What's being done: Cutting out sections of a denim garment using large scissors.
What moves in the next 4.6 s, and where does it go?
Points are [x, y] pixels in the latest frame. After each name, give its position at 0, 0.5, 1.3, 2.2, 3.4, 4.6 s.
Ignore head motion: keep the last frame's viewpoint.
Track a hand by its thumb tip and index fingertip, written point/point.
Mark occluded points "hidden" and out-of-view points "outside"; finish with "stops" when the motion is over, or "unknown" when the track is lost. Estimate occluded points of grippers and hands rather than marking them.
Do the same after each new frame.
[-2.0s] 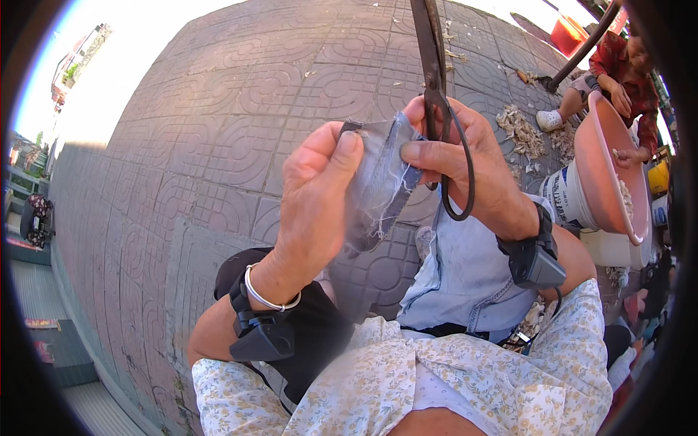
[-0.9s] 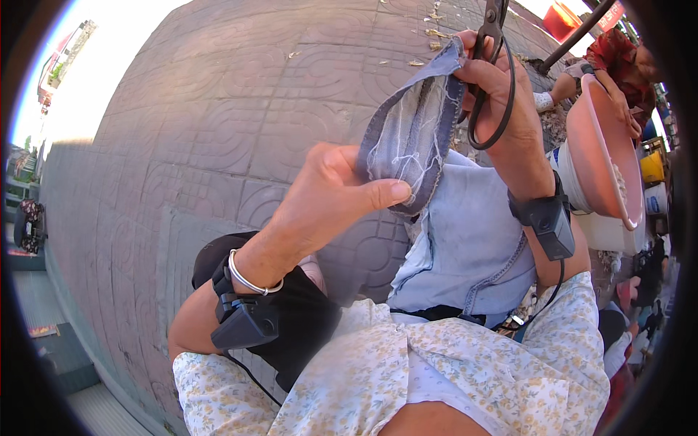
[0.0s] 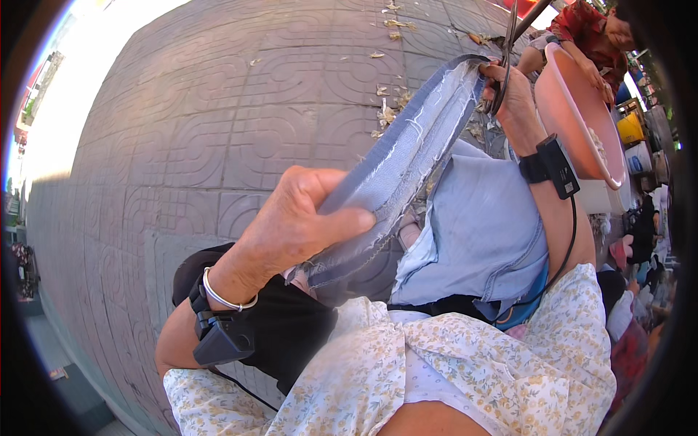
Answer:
large black scissors: [508, 49] [508, 91] [376, 120] [429, 77] [434, 64] [426, 49]
frayed denim strip: [398, 163] [389, 181] [390, 206] [380, 157] [387, 172] [387, 164]
left hand: [378, 224]/[379, 207] [349, 240]/[361, 216] [375, 221]/[379, 210] [356, 167]/[372, 153] [366, 131]/[373, 130] [354, 152]/[370, 140]
right hand: [482, 66]/[487, 60] [489, 94]/[493, 90] [395, 189]/[380, 162] [410, 141]/[406, 110] [408, 117]/[408, 88] [393, 112]/[389, 89]

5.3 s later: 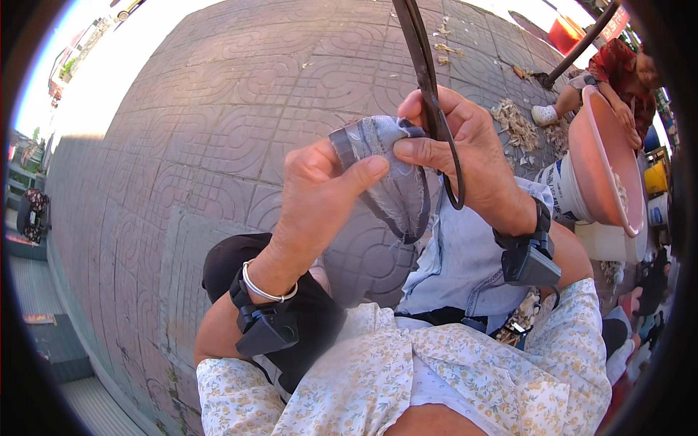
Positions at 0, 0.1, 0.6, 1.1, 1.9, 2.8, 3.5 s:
large black scissors: [430, 93] [429, 91] [417, 96] [422, 89] [417, 96] [400, 101] [423, 81]
frayed denim strip: [390, 172] [387, 170] [382, 170] [387, 166] [373, 144] [372, 147] [388, 150]
left hand: [385, 162]/[387, 141] [388, 163]/[391, 140] [380, 160]/[388, 141] [365, 161]/[384, 144] [372, 152]/[379, 134] [362, 143]/[379, 133] [382, 157]/[393, 146]
right hand: [401, 150]/[403, 116] [402, 149]/[405, 114] [397, 152]/[396, 122] [396, 142]/[397, 116] [393, 145]/[397, 119] [383, 167]/[376, 123] [404, 123]/[404, 118]

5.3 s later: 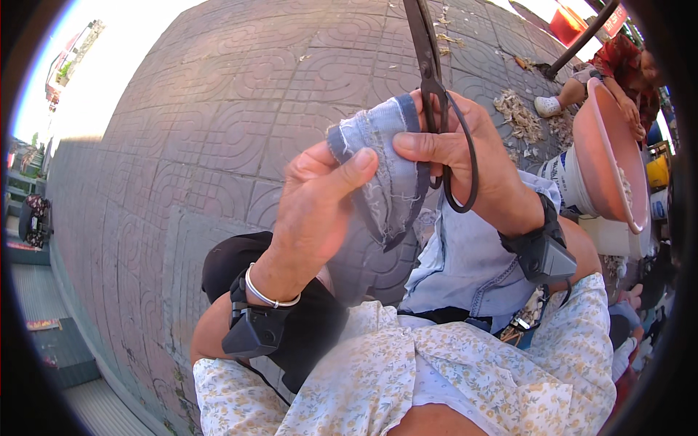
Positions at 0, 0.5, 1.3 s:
left hand: [371, 150]/[386, 130] [376, 144]/[394, 124] [387, 159]/[396, 127]
right hand: [398, 144]/[409, 119] [401, 140]/[405, 119] [408, 144]/[397, 109]

